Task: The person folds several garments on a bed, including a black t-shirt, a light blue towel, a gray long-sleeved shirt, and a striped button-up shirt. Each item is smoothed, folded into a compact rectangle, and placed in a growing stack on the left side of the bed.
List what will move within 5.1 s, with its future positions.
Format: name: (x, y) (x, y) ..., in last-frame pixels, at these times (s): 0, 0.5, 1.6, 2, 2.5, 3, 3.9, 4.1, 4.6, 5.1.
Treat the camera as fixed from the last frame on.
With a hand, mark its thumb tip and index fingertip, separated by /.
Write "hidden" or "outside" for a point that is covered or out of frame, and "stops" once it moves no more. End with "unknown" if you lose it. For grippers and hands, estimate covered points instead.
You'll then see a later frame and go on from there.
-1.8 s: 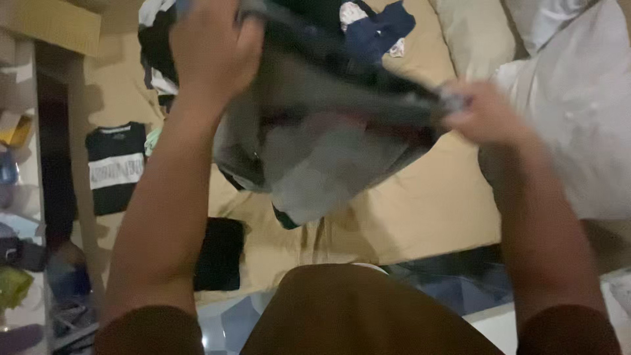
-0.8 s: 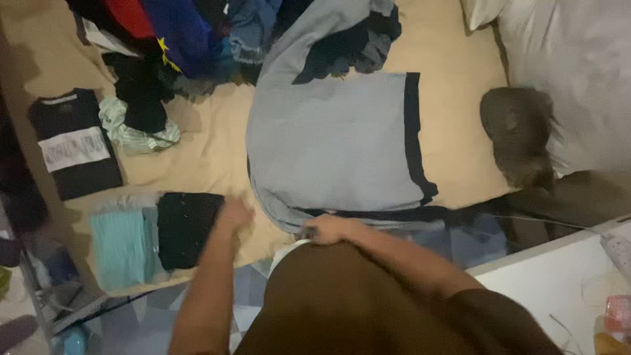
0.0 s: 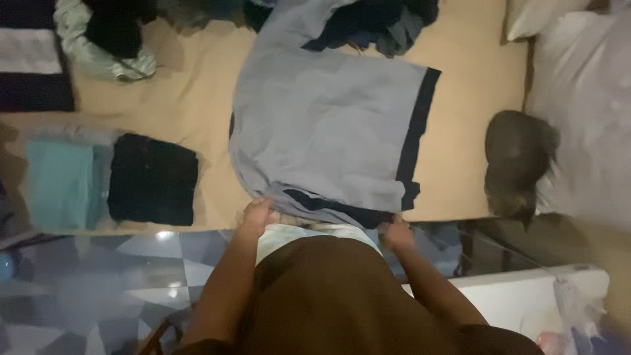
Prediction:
gray long-sleeved shirt with black trim: (327, 128) (326, 132) (324, 108) (321, 95) (326, 99) (328, 102) (323, 106) (322, 103) (327, 105) (328, 106)
left hand: (271, 198)/(271, 198) (236, 209)/(230, 198) (254, 143)/(261, 138) (205, 96)/(207, 97) (222, 120)/(223, 113) (207, 132)/(212, 129) (202, 132)/(207, 123) (218, 124)/(213, 106) (263, 149)/(264, 135) (241, 109)/(232, 97)
right hand: (382, 235)/(385, 227) (341, 220)/(344, 224) (419, 152)/(409, 154) (391, 166)/(396, 168) (410, 181)/(412, 180) (404, 151)/(406, 151) (408, 175)/(424, 168) (374, 162)/(384, 150) (295, 151)/(300, 132) (412, 150)/(430, 144)

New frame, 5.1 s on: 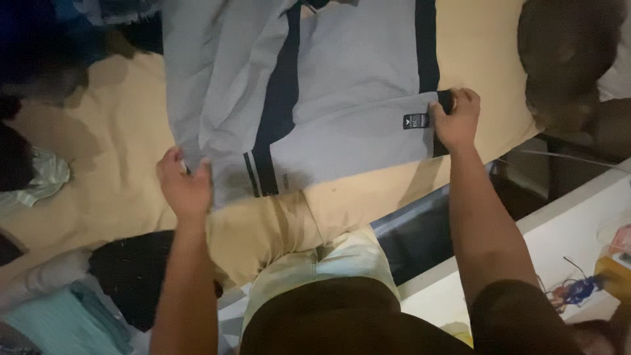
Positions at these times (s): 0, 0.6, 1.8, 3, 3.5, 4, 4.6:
gray long-sleeved shirt with black trim: (306, 94) (308, 96) (292, 89) stops
left hand: (208, 165)/(189, 155) (194, 176)/(190, 173) (221, 166)/(235, 157) (194, 161)/(190, 156) (189, 162)/(173, 150) (215, 172)/(231, 162) (184, 156)/(187, 158)
right hand: (432, 106)/(453, 89) (449, 96)/(451, 91) outside (393, 214)/(383, 215) (414, 208)/(407, 204) (452, 253)/(436, 228) (404, 236)/(394, 225)

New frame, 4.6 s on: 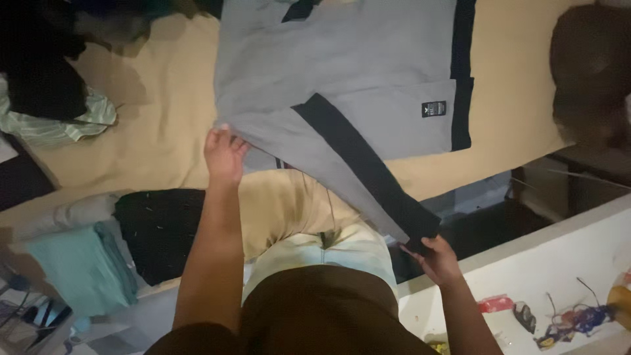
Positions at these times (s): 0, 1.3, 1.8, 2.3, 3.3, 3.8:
gray long-sleeved shirt with black trim: (340, 84) (340, 89) (346, 98) (327, 104) (313, 101) (324, 96)
left hand: (228, 127)/(230, 130) (320, 148)/(326, 133) (308, 155)/(308, 139) (231, 167)/(220, 147) (198, 183)/(195, 182) (246, 146)/(242, 152)
right hand: (427, 239)/(418, 228) (460, 106)/(443, 103) (383, 137)/(391, 115) (376, 151)/(384, 117) (370, 148)/(375, 113) (383, 135)/(383, 105)

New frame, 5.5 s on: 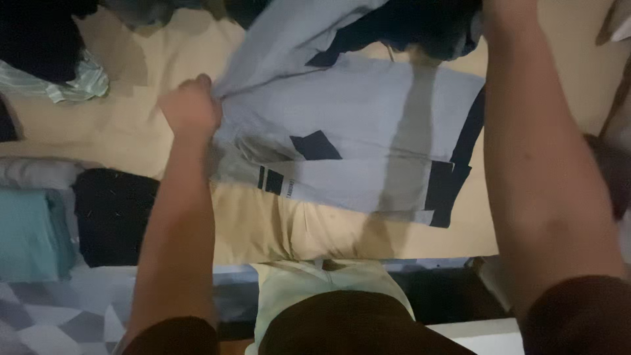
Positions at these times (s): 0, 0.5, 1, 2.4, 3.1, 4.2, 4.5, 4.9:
gray long-sleeved shirt with black trim: (345, 133) (332, 167) (340, 166) (339, 177) (336, 176) (341, 175) (328, 174) (340, 178)
left hand: (218, 96)/(206, 89) (202, 114)/(205, 105) (215, 112)/(214, 95) (224, 159)/(221, 130) (226, 101)/(217, 100) (318, 162)/(313, 140) (229, 150)/(212, 137) (255, 185)/(253, 182)

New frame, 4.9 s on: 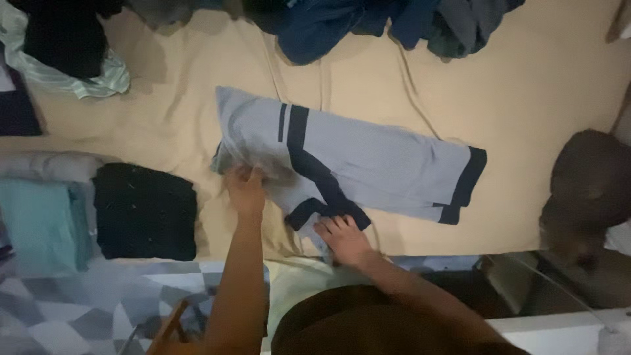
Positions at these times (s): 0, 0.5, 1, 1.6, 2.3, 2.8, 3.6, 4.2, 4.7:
gray long-sleeved shirt with black trim: (340, 163) (327, 161) (333, 162) (333, 159) (337, 159) (348, 163) (361, 166) (360, 171) (341, 168)
left hand: (255, 170)/(253, 168) (247, 178)/(253, 161) (250, 143)/(252, 133) (248, 147)/(246, 131) (298, 151)/(302, 143) (332, 174)/(327, 132) (351, 157)/(342, 159) (368, 174)/(371, 156) (275, 154)/(261, 131)
right hand: (328, 252)/(318, 231) (385, 180)/(378, 176) (412, 141)/(412, 139) (389, 126)/(384, 120) (416, 120)/(408, 83) (478, 120)/(486, 111) (437, 234)/(434, 214) (371, 185)/(380, 158) (431, 191)/(474, 179)

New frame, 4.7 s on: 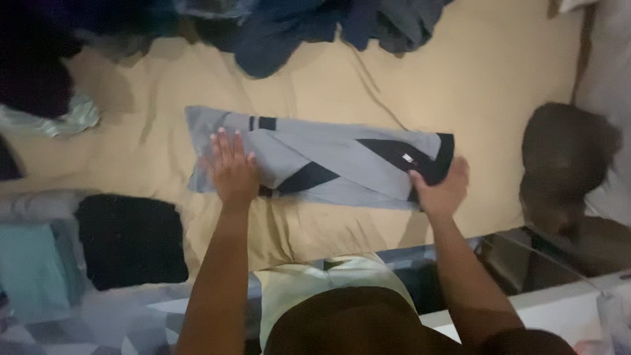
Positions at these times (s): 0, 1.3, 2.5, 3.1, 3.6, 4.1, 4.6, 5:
gray long-sleeved shirt with black trim: (320, 163) (248, 150) (250, 135) (258, 175) (265, 177) (272, 182) (258, 208) (274, 203)
left hand: (255, 157)/(238, 136) (186, 164)/(179, 146) (185, 196)/(178, 167) (240, 240)/(242, 232) (251, 243)/(252, 237) (229, 207)/(215, 199) (201, 242)/(208, 242) (262, 243)/(256, 244)
right hand: (411, 174)/(448, 157) (328, 183)/(325, 158) (303, 163)/(301, 142) (314, 159)/(306, 143) (285, 157)/(284, 112) (309, 163)/(308, 152) (311, 221)/(312, 212) (281, 218)/(282, 203)

